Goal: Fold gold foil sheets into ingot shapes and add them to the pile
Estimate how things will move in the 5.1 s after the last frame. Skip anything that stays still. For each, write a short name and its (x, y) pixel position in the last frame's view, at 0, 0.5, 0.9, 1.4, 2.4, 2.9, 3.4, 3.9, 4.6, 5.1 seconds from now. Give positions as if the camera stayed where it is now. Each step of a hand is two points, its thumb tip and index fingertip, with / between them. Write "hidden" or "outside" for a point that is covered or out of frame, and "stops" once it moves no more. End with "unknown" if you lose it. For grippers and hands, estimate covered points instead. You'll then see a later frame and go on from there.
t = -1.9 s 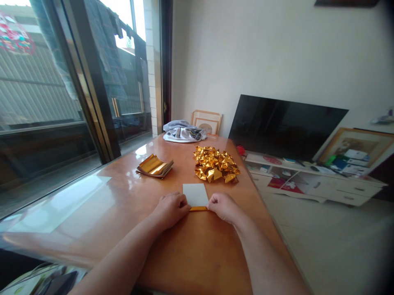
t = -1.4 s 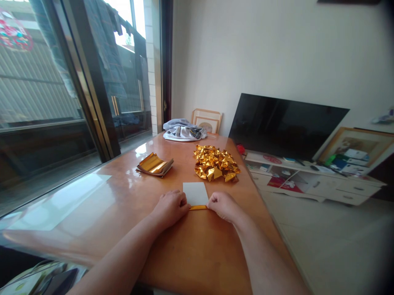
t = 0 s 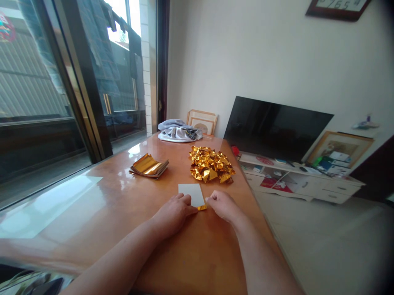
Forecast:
gold foil sheet with white back: (192, 196) (193, 197) (192, 196) (193, 196) (191, 199) (192, 197) (189, 193) (189, 193) (191, 187) (195, 188)
left hand: (193, 212)/(199, 217) (194, 212)/(198, 217) (193, 213)/(198, 217) (194, 214)/(201, 214) (172, 216)/(175, 222) (181, 213)/(186, 213) (180, 205)/(181, 202) (179, 197)/(181, 193) (186, 189)/(188, 189) (194, 195)/(190, 199)
right hand: (207, 200)/(211, 206) (204, 208)/(213, 208) (205, 205)/(213, 209) (202, 209)/(211, 209) (203, 209)/(211, 209) (203, 207)/(211, 207) (198, 209)/(199, 198) (201, 199)/(194, 189) (199, 192)/(195, 189) (199, 193)/(195, 195)

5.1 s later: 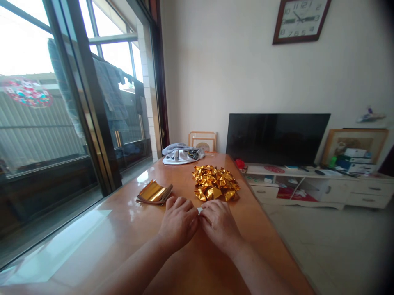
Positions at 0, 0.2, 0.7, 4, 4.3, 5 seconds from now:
gold foil sheet with white back: (199, 211) (198, 212) (194, 212) (192, 202) (191, 202) (196, 212)
left hand: (197, 218)/(195, 223) (197, 218)/(194, 224) (192, 218)/(189, 225) (187, 214)/(185, 216) (186, 215)/(184, 218) (194, 226)/(195, 231)

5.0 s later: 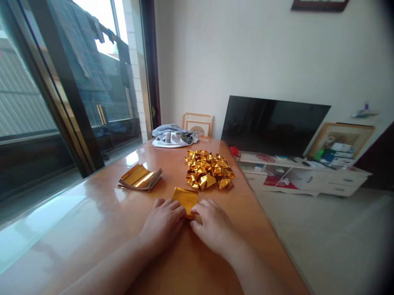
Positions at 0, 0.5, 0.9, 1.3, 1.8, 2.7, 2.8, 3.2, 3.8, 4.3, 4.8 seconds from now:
left hand: (183, 218)/(184, 222) (176, 224)/(179, 226) (175, 223)/(179, 225) (170, 218)/(173, 218) (169, 219)/(171, 220) (182, 230)/(185, 234) (181, 231)/(186, 234) (183, 231)/(188, 233) (182, 235)/(188, 232) (179, 232)/(182, 234) (162, 228)/(166, 234)
right hand: (196, 221)/(193, 219) (200, 223)/(198, 226) (195, 221)/(195, 228) (196, 218)/(200, 224) (196, 218)/(200, 222) (197, 220)/(200, 222) (197, 220)/(200, 222) (204, 219)/(204, 221) (198, 245)/(197, 226) (198, 248)/(197, 227) (199, 250)/(198, 226)

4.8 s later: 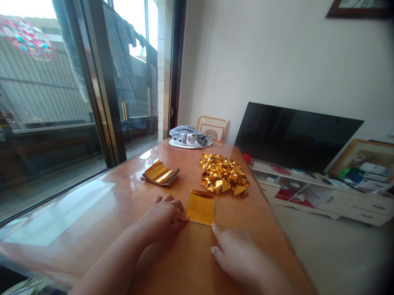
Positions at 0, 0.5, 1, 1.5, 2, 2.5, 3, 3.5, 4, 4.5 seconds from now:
gold foil sheet with white back: (201, 207) (202, 207) (202, 206) (202, 206) (201, 208) (202, 207) (202, 208) (194, 201) (202, 204) (199, 204)
left hand: (182, 222)/(184, 229) (184, 216)/(190, 216) (191, 216)/(193, 222) (194, 218)/(197, 221) (192, 219)/(191, 223) (192, 216)/(194, 214) (197, 220)/(196, 224) (190, 206)/(187, 214) (192, 206)/(195, 203) (199, 201)/(192, 214)
right hand: (216, 249)/(213, 226) (214, 239)/(213, 231) (213, 229)/(213, 226) (210, 218)/(208, 224) (207, 218)/(208, 226) (211, 216)/(212, 223) (204, 221)/(204, 225) (221, 212)/(222, 218) (214, 213)/(213, 218) (209, 215)/(208, 221)

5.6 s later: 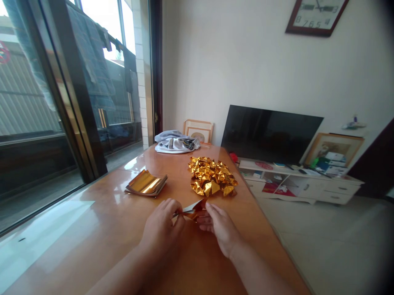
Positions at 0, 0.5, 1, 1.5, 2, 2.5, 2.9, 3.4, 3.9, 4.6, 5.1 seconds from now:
gold foil sheet with white back: (193, 209) (196, 221) (192, 218) (192, 220) (192, 220) (191, 220) (190, 220) (191, 220) stops
left hand: (179, 216)/(181, 217) (186, 238)/(190, 240) (191, 236)/(195, 238) (179, 232)/(183, 235) (178, 229)/(179, 230) (177, 231)/(179, 231) (174, 229)/(180, 229) (176, 230)/(181, 230) (192, 239)/(196, 241) stops
right hand: (206, 203)/(200, 210) (213, 199)/(211, 195) (202, 239)/(202, 236) (202, 230)/(202, 236) (202, 227)/(203, 231) (202, 228)/(203, 230) (202, 228)/(203, 230) (203, 230)/(203, 230) (204, 230)/(203, 230) (207, 247)/(198, 232) (211, 241)/(207, 231)

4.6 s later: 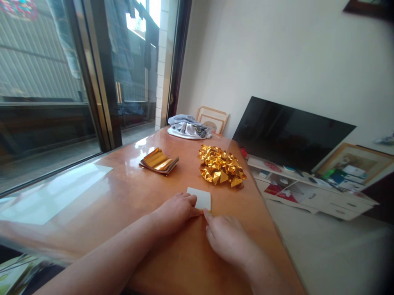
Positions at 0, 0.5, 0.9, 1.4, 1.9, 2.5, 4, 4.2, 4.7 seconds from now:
left hand: (198, 218)/(201, 219) (197, 217)/(200, 218) (195, 215)/(199, 218) (174, 208)/(183, 218) (181, 204)/(188, 204) (186, 212)/(191, 212) (197, 205)/(194, 210) stops
right hand: (211, 226)/(203, 212) (216, 222)/(211, 213) (211, 228)/(205, 212) (211, 229)/(205, 210) (208, 219)/(204, 217) (208, 212)/(207, 213) (207, 206)/(205, 209) (216, 205)/(214, 209) (202, 207)/(202, 211)

